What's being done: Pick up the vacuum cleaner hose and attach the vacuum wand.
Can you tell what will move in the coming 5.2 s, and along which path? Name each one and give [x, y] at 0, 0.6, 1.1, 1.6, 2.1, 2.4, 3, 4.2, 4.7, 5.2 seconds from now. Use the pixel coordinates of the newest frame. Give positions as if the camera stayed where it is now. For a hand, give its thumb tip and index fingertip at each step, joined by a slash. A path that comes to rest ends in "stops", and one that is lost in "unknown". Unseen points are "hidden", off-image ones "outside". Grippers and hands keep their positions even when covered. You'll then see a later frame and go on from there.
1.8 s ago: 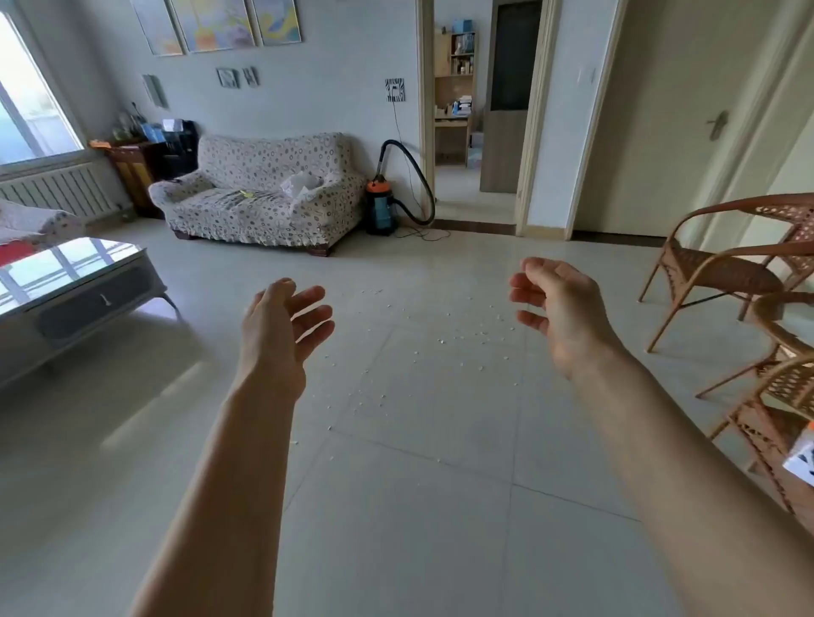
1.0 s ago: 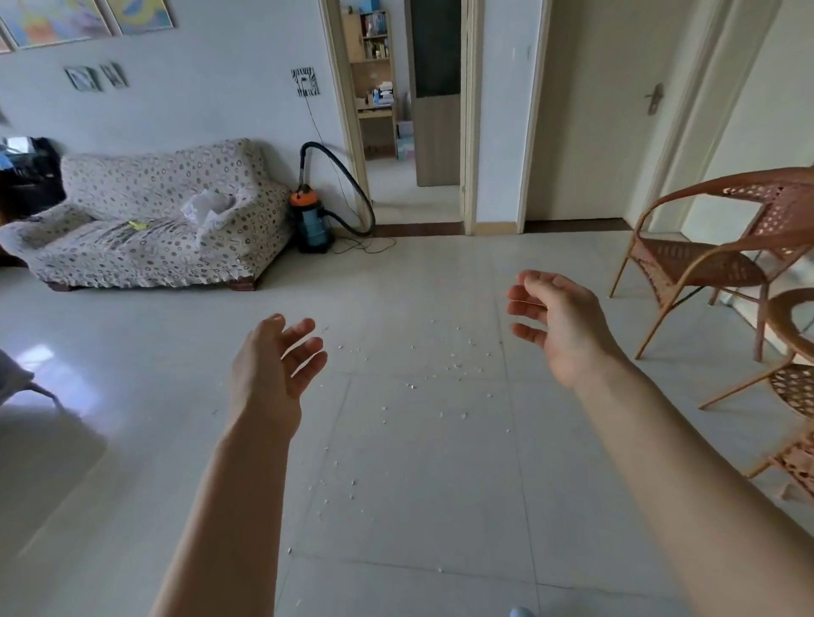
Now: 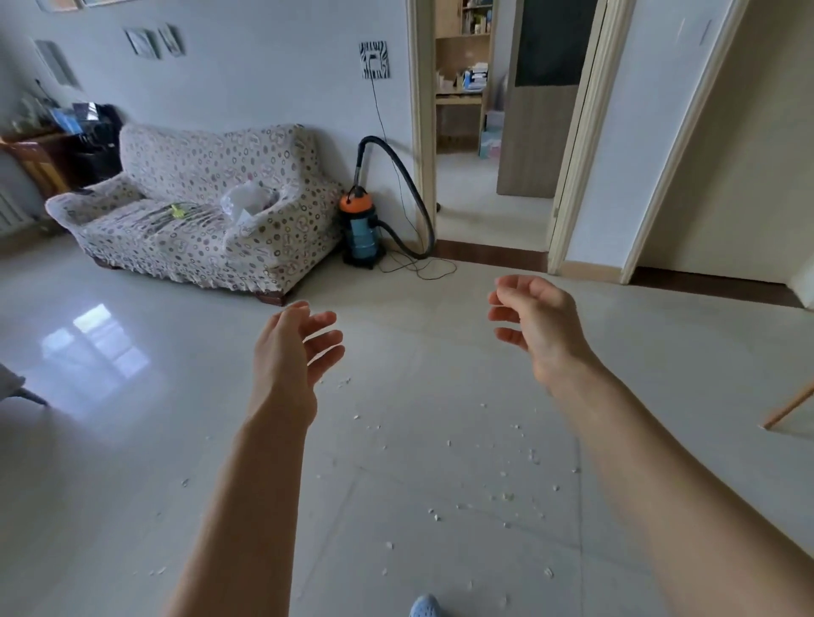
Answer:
metal vacuum wand with black hose: [361, 154] [361, 154] [361, 154] [361, 154] [361, 154] [361, 154] [361, 154] [348, 159] [345, 160] [353, 178]
left hand: [302, 309]/[311, 302] [288, 159]/[292, 155] [352, 120]/[355, 117] [348, 123]/[350, 121] [349, 112]/[352, 112] [348, 111]/[350, 110] [342, 131]/[343, 131] [346, 162]/[350, 165] unknown
right hand: [501, 288]/[498, 285] [427, 144]/[425, 139] [435, 117]/[433, 115] [402, 119]/[399, 118] [382, 112]/[379, 111] [378, 103]/[376, 103] [359, 126]/[359, 123] [345, 149]/[348, 151] [345, 157]/[347, 157] [362, 175]/[362, 181]

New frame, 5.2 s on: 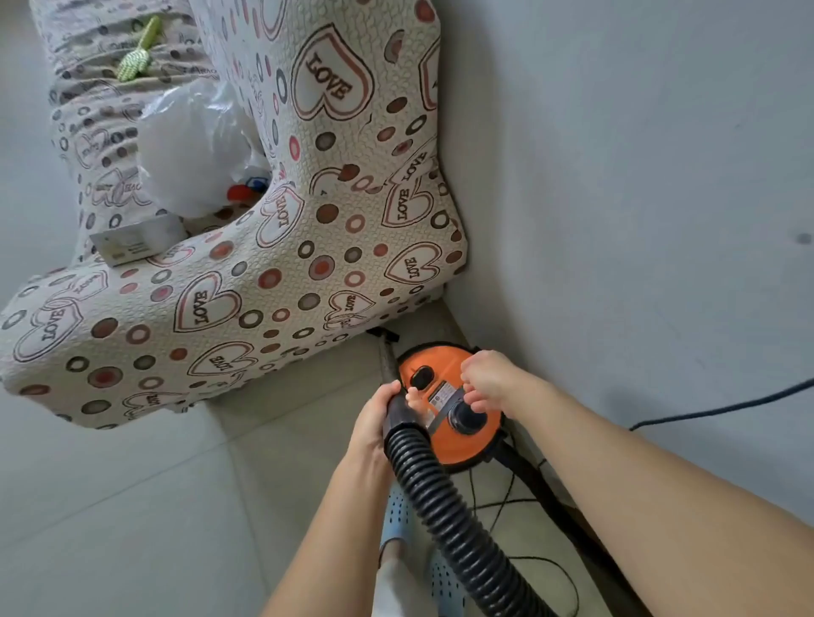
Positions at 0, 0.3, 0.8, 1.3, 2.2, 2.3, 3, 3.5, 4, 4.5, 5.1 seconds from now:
orange and blue vacuum canister: [446, 407] [440, 405] [439, 388] [418, 416] [349, 555] [348, 566] [350, 574] [361, 549] stops
metal vacuum wand with black hose: [398, 407] [377, 462] [358, 507] outside outside outside outside outside outside outside outside
left hand: [406, 383]/[411, 392] [386, 440]/[390, 444] [375, 487]/[371, 511] [287, 601]/outside outside outside outside outside outside outside outside
right hand: [471, 374]/[466, 378] [448, 407]/[449, 396] [397, 410]/[421, 383] [361, 473]/[372, 448] outside outside outside outside outside outside outside

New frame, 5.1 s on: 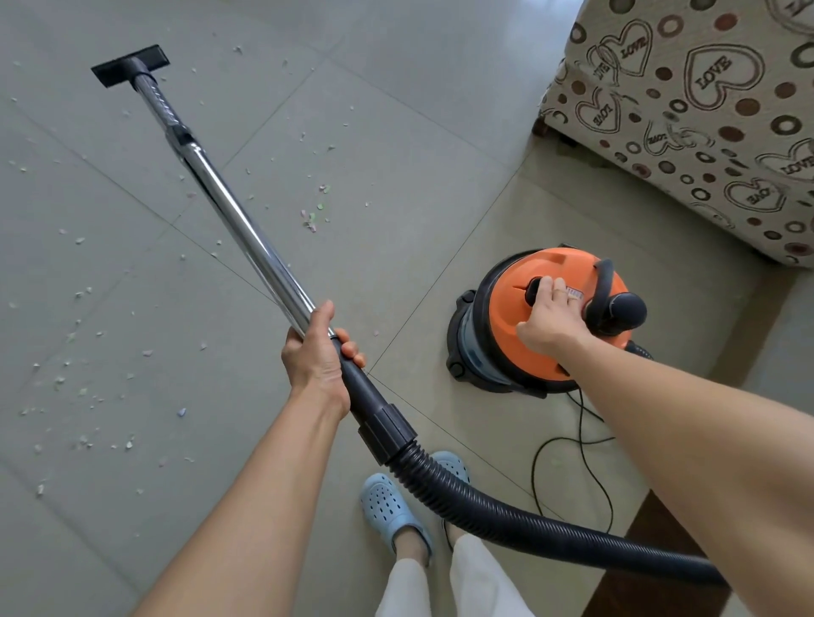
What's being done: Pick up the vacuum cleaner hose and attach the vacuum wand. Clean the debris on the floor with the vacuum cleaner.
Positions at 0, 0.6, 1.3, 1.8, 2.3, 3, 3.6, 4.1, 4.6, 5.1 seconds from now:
metal vacuum wand with black hose: [324, 341] [324, 345] [117, 380] outside outside outside outside outside outside outside
left hand: [336, 302]/[325, 320] [336, 305]/[326, 323] [132, 325]/[131, 353] outside outside outside outside outside outside outside
right hand: [528, 324]/[552, 275] [484, 314]/[502, 295] [162, 500]/[200, 471] outside outside outside outside outside outside outside

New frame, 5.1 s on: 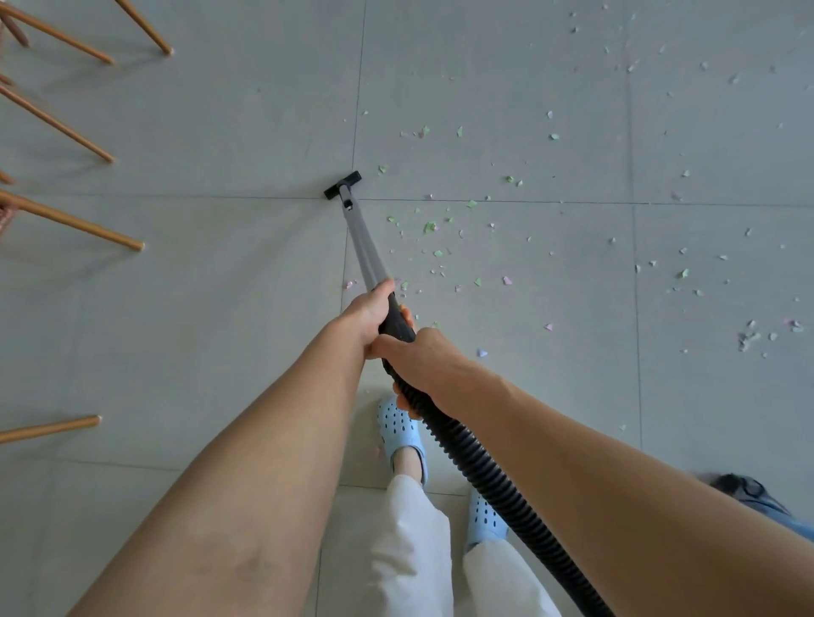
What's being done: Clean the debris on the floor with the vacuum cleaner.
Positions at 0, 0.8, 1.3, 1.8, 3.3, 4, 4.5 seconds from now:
metal vacuum wand with black hose: [388, 304] [453, 417] [446, 494] [433, 496] [465, 601] [504, 611] outside
left hand: [397, 283]/[398, 308] [461, 384]/[460, 411] [454, 451]/[448, 479] [445, 465]/[443, 483] [461, 552]/[471, 577] [497, 563]/[504, 587] outside
right hand: [371, 353]/[393, 369] [438, 484]/[457, 501] [422, 567]/[438, 572] [424, 561]/[424, 577] outside outside outside

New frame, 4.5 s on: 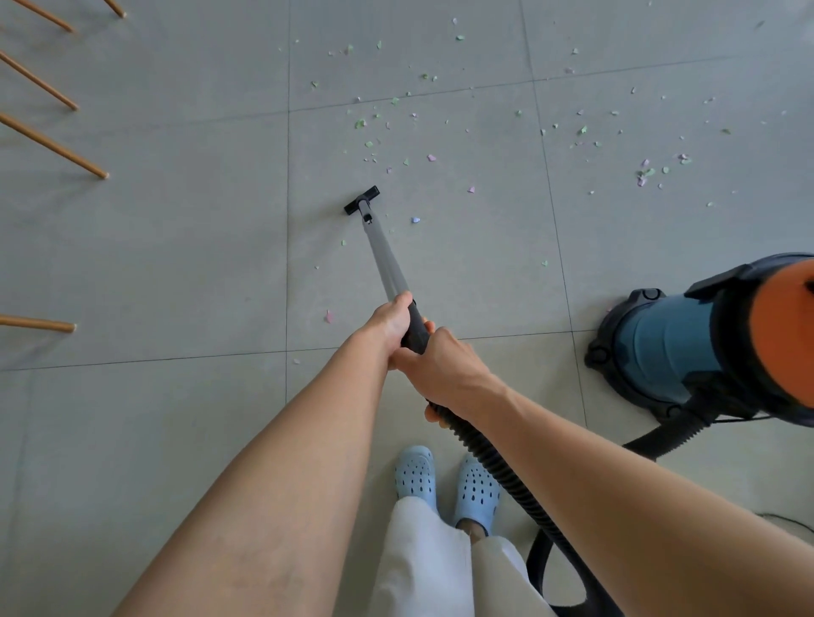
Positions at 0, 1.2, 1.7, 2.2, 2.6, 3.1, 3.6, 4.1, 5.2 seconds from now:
metal vacuum wand with black hose: [407, 307] [475, 387] [497, 413] [479, 456] [467, 476] [417, 405] [384, 403] [364, 463] outside
left hand: [407, 298]/[416, 316] [480, 372]/[481, 387] [496, 399]/[502, 413] [484, 437]/[472, 438] [472, 461]/[460, 459] [427, 396]/[418, 397] [396, 391]/[392, 396] [374, 447]/[377, 447] [404, 610]/[400, 600]
right hand: [391, 354]/[421, 360] [465, 446]/[496, 448] [496, 479]/[508, 496] [496, 539]/[505, 571] [482, 566]/[492, 597] [425, 475]/[434, 501] [390, 467]/[399, 493] [373, 538]/[385, 567] outside

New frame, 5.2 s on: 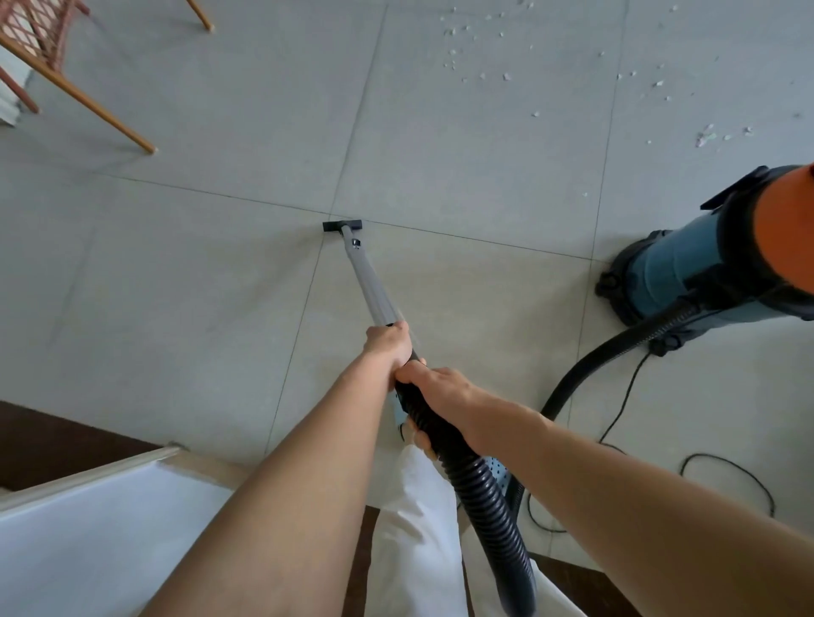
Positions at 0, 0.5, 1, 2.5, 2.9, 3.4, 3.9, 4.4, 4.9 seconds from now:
metal vacuum wand with black hose: [390, 328] [374, 294] [440, 229] [468, 108] [462, 100] [436, 151] [438, 100] [476, 119] [466, 88]
left hand: [400, 328]/[396, 339] [383, 295]/[388, 306] [456, 232]/[450, 247] [472, 117]/[468, 134] [466, 107]/[462, 128] [441, 157]/[438, 173] [440, 101]/[443, 120] [479, 123]/[478, 135] [469, 90]/[469, 110]
right hand: [398, 377]/[410, 404] [374, 333]/[384, 354] [426, 271]/[431, 282] [459, 126]/[470, 136] [451, 116]/[460, 131] [420, 170]/[441, 188] [422, 117]/[442, 130] [465, 139]/[484, 148] [451, 106]/[470, 118]

